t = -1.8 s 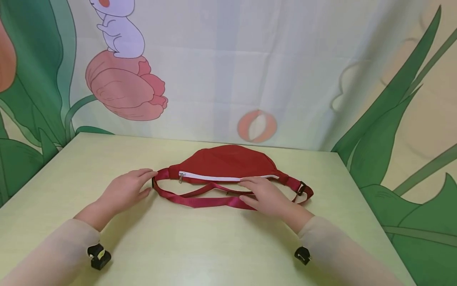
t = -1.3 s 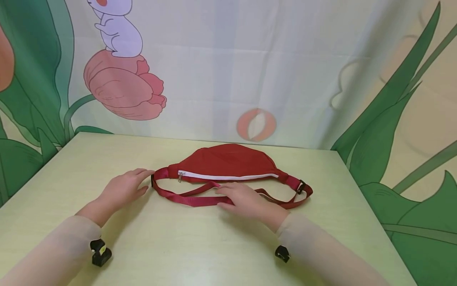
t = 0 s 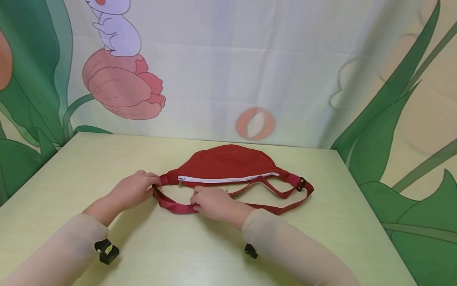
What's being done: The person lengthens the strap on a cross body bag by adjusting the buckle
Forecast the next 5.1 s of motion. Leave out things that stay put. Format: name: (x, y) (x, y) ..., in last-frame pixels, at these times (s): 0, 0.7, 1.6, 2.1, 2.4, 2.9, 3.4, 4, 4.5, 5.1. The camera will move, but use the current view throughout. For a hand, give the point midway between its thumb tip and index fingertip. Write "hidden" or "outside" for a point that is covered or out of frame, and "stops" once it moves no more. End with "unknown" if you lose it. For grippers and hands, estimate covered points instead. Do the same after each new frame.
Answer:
red cross body bag: (228, 165) (235, 166) (245, 166) (246, 166) (247, 166) stops
left hand: (163, 185) (185, 175) (206, 180) (208, 182) (211, 182) (208, 181) (211, 181) stops
right hand: (197, 202) (232, 178) (217, 186) (214, 185) (213, 182) (216, 185) (212, 181) stops

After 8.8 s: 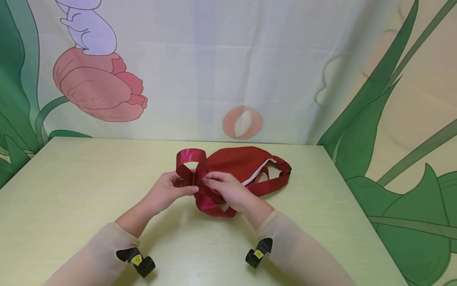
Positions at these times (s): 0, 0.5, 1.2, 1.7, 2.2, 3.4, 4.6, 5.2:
left hand: (201, 178) (203, 179) (200, 179) (202, 179) (200, 179) (199, 180) (197, 180) (192, 179)

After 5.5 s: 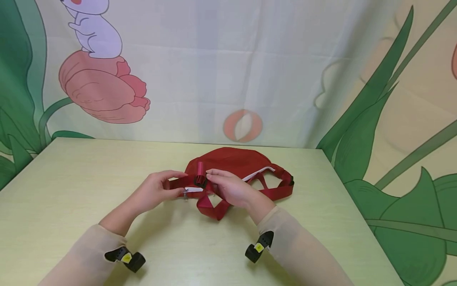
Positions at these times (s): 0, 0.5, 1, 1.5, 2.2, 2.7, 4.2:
left hand: (191, 180) (198, 179) (191, 183) (200, 181) (198, 182) (194, 182) (199, 185)

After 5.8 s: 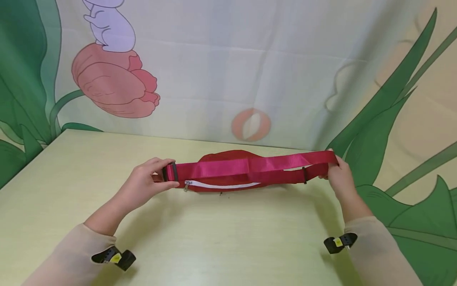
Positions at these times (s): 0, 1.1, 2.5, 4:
left hand: (181, 172) (205, 184) (211, 185) (214, 186)
right hand: (318, 153) (267, 165) (218, 184) (219, 184)

